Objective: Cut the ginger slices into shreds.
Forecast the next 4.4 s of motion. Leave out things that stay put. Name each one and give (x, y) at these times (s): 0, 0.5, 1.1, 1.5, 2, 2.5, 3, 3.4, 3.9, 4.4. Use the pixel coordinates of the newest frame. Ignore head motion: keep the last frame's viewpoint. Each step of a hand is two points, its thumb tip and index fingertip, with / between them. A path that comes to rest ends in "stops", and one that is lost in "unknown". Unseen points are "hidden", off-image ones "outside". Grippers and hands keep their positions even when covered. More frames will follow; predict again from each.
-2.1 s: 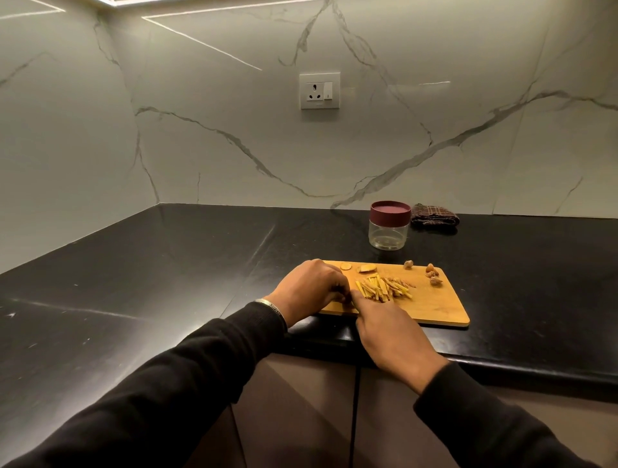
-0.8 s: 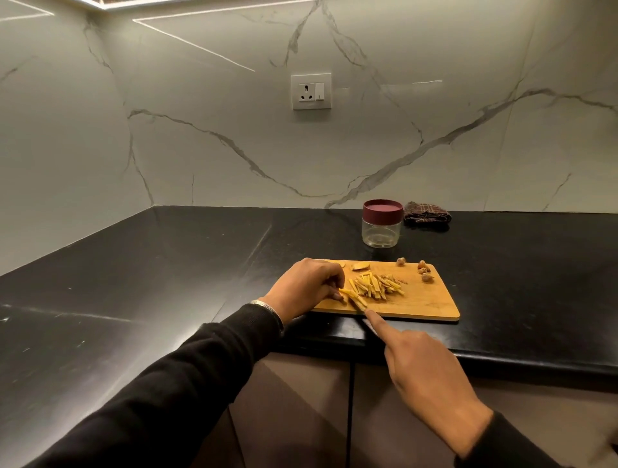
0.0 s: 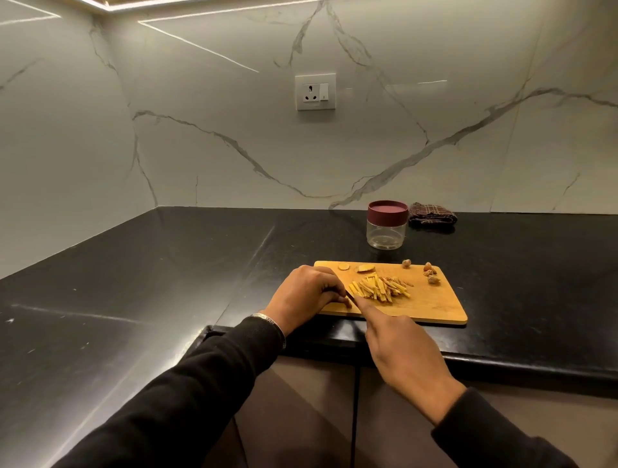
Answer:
small knife with green handle: (352, 300) (349, 297) (347, 298) (349, 306) (360, 317) (367, 315) (344, 310) (358, 297) (362, 294) (361, 293)
left hand: (344, 294)/(345, 293) (344, 293)/(347, 292) (341, 293)/(344, 291) (340, 292)/(342, 292) (341, 293)/(342, 293) (344, 293)/(350, 289) (333, 280)/(342, 277) (328, 279)/(335, 277) (330, 277)/(338, 274) (348, 266)/(349, 261)
right hand: (362, 314)/(357, 278) (356, 309)/(350, 276) (352, 311)/(347, 276) (359, 322)/(351, 284) (397, 342)/(373, 293) (394, 340)/(379, 292) (356, 327)/(352, 283) (369, 313)/(366, 273) (375, 306)/(367, 270) (378, 308)/(371, 273)

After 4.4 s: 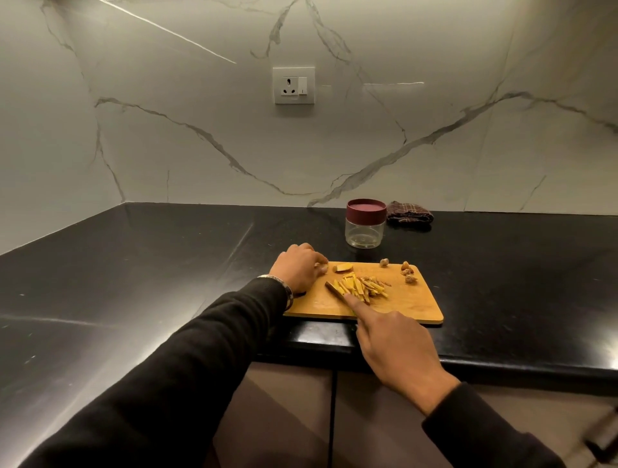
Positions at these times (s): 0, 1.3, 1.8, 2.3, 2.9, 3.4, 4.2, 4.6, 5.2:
small knife with green handle: (339, 294) (337, 304) (330, 299) (335, 315) (330, 301) (336, 315) (327, 301) (335, 315) (328, 301)
thin round ginger slice: (323, 267) (325, 300) stops
left hand: (326, 266)/(327, 260) (322, 300)/(327, 298) (325, 298)/(329, 295) (321, 299)/(326, 299) (325, 298)/(328, 297) (321, 297)/(327, 297) stops
right hand: (356, 310)/(349, 273) (344, 315)/(340, 278) (334, 309)/(329, 276) (359, 336)/(344, 288) (336, 315)/(331, 279) (350, 341)/(342, 294) (334, 313)/(329, 278) (353, 340)/(346, 292) (336, 317)/(331, 280)

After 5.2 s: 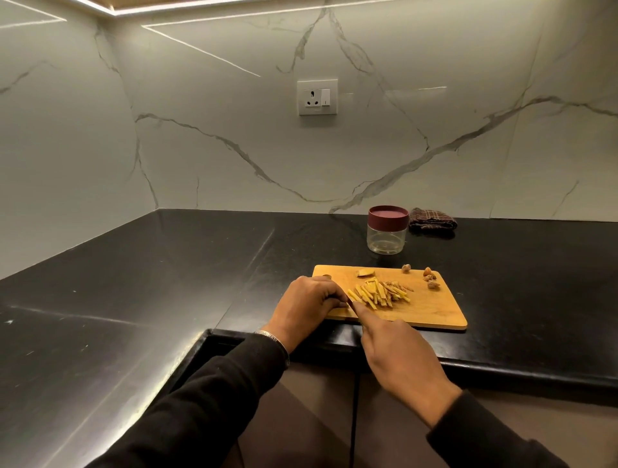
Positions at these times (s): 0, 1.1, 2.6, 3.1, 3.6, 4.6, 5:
small knife with green handle: (351, 304) (361, 310) (357, 318) (370, 316) (354, 305) (350, 302) (362, 291)
left hand: (343, 300)/(347, 299) (343, 299)/(346, 297) (342, 298)/(345, 296) (344, 298)/(351, 296) (335, 290)/(337, 289) (337, 284)/(329, 287) (341, 281)/(331, 289)
right hand: (359, 319)/(354, 284) (378, 334)/(372, 287) (381, 342)/(369, 294) (394, 339)/(381, 293) (369, 326)/(365, 282) (358, 313)/(352, 277) (373, 306)/(369, 271)

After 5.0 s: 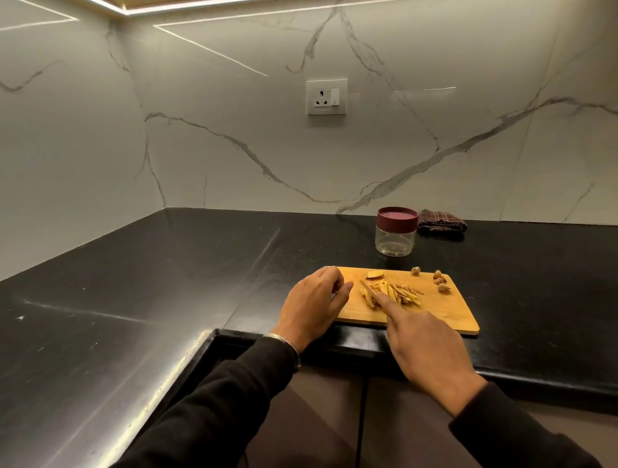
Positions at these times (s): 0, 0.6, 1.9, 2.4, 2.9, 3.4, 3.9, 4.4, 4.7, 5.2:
small knife with green handle: (372, 293) (362, 306) (372, 302) (372, 301) (366, 303) (377, 293) (382, 297) (384, 299) (375, 302) (366, 296)
thick oval ginger slice: (375, 275) (375, 275) (371, 270) (350, 278) (341, 273) (343, 285) (357, 296) (359, 299) (358, 299) (359, 305)
left hand: (351, 283)/(340, 291) (348, 281)/(341, 290) (361, 264)/(365, 267) (355, 277)/(352, 270) (340, 274)/(338, 270) (341, 288)/(343, 277) (352, 297)/(361, 289) (362, 303)/(363, 295) (359, 301)/(365, 295) (360, 298)/(362, 294)
right hand: (383, 309)/(379, 273) (376, 315)/(367, 278) (390, 312)/(381, 278) (389, 314)/(382, 279) (383, 315)/(375, 279) (392, 303)/(384, 270) (394, 307)/(386, 274) (394, 313)/(390, 277) (382, 317)/(380, 279) (365, 303)/(361, 277)

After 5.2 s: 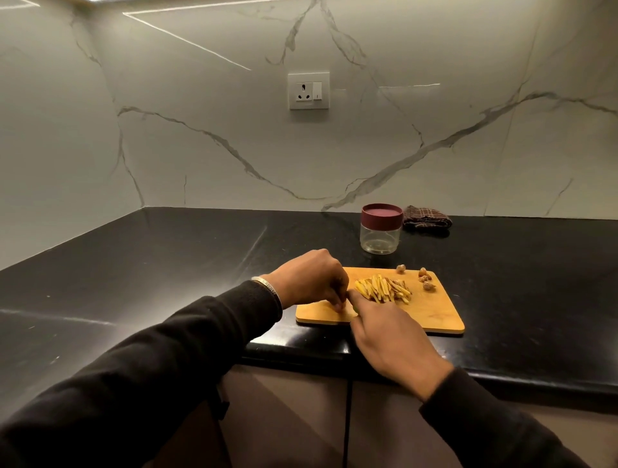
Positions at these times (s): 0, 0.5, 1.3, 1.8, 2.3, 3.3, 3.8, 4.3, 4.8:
small knife with green handle: (349, 297) (347, 300) (358, 308) (346, 301) (346, 306) (347, 305) (342, 303) (356, 317) (347, 308)
right hand: (347, 305)/(344, 277) (346, 311)/(341, 279) (368, 330)/(364, 287) (347, 311)/(343, 276) (350, 319)/(343, 283) (350, 320)/(348, 281) (348, 317)/(342, 282) (380, 343)/(365, 293) (352, 325)/(348, 284)

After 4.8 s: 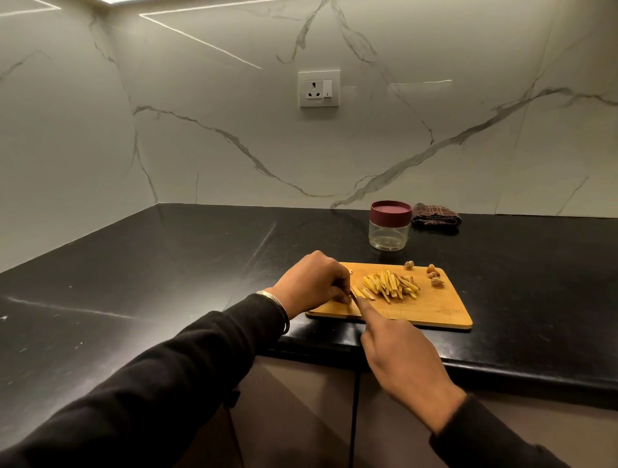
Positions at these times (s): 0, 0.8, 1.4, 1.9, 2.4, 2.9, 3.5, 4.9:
small knife with green handle: (355, 301) (351, 298) (355, 307) (366, 314) (354, 301) (350, 298) (364, 313) (352, 299)
right hand: (360, 317)/(357, 278) (354, 307)/(350, 273) (362, 323)/(356, 285) (390, 336)/(380, 287) (360, 323)/(356, 282) (354, 313)/(350, 277) (393, 340)/(379, 289) (360, 308)/(350, 275)

